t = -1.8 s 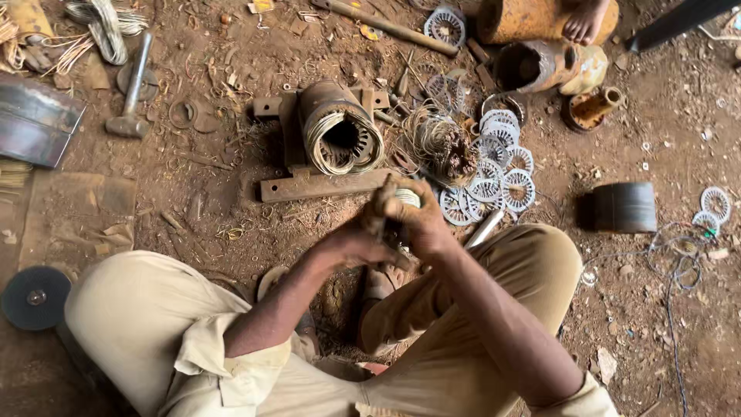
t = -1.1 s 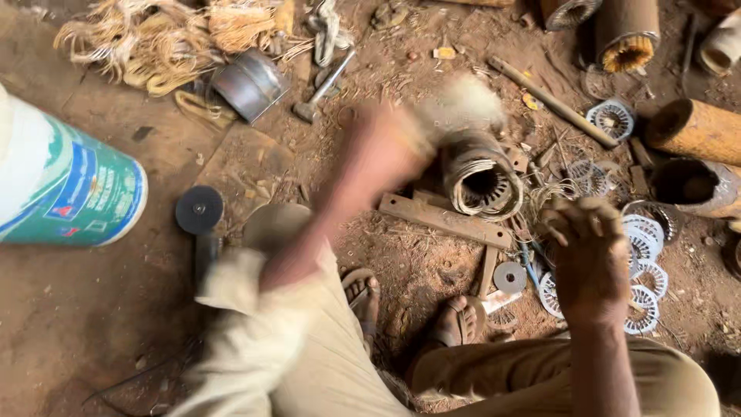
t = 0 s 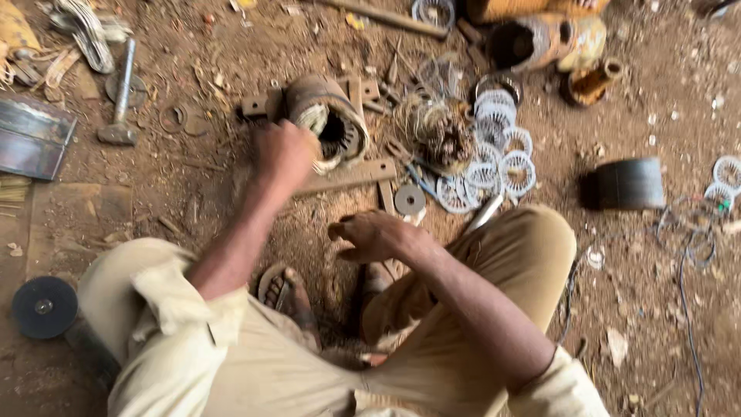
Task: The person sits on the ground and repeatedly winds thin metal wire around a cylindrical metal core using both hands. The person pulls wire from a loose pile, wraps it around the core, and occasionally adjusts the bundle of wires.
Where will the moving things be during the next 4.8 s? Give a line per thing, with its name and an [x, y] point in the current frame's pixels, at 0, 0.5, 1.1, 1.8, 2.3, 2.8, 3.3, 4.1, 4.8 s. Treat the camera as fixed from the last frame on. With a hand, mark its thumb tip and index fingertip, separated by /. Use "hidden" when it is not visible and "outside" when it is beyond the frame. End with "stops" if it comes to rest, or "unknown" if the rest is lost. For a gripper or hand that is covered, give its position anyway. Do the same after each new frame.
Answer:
long bunch of pale wire strands: [310, 119] [311, 128] [310, 126] [311, 134] [299, 148] [312, 155] [39, 210] [146, 77] [237, 88]
left hand: [305, 145]/[295, 149] [311, 159]/[303, 171] [336, 146]/[347, 159] [319, 152]/[318, 183] [305, 173]/[308, 188] [319, 179]/[318, 207] [43, 238]/[80, 278] [177, 96]/[203, 136] [238, 87]/[262, 125]
right hand: [336, 256]/[334, 237] [335, 260]/[333, 242] [336, 258]/[333, 242] [320, 261]/[313, 246] [339, 250]/[343, 239] [335, 261]/[330, 247] [324, 239]/[321, 222] [368, 141]/[362, 151] [384, 151]/[383, 168]

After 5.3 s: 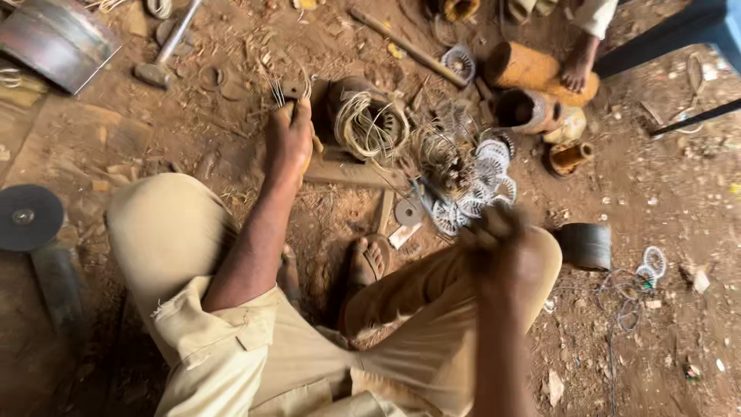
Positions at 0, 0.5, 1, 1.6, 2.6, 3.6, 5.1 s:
long bunch of pale wire strands: [281, 95] [294, 45] [273, 52] [237, 68] [266, 122] [305, 139] [341, 141]
few thin wire strands: hidden hidden hidden hidden [389, 122] [418, 165] [431, 194]
left hand: [307, 98]/[313, 115] [294, 73]/[314, 103] [287, 72]/[309, 108] [272, 85]/[288, 90] [278, 159]/[274, 156] [291, 141]/[290, 150] [356, 155]/[332, 143]
right hand: [517, 210]/[507, 224] [713, 223]/[656, 239] outside/[725, 204] [300, 75]/[287, 73] [412, 109]/[417, 100] [441, 197]/[432, 203] [441, 193]/[427, 208]

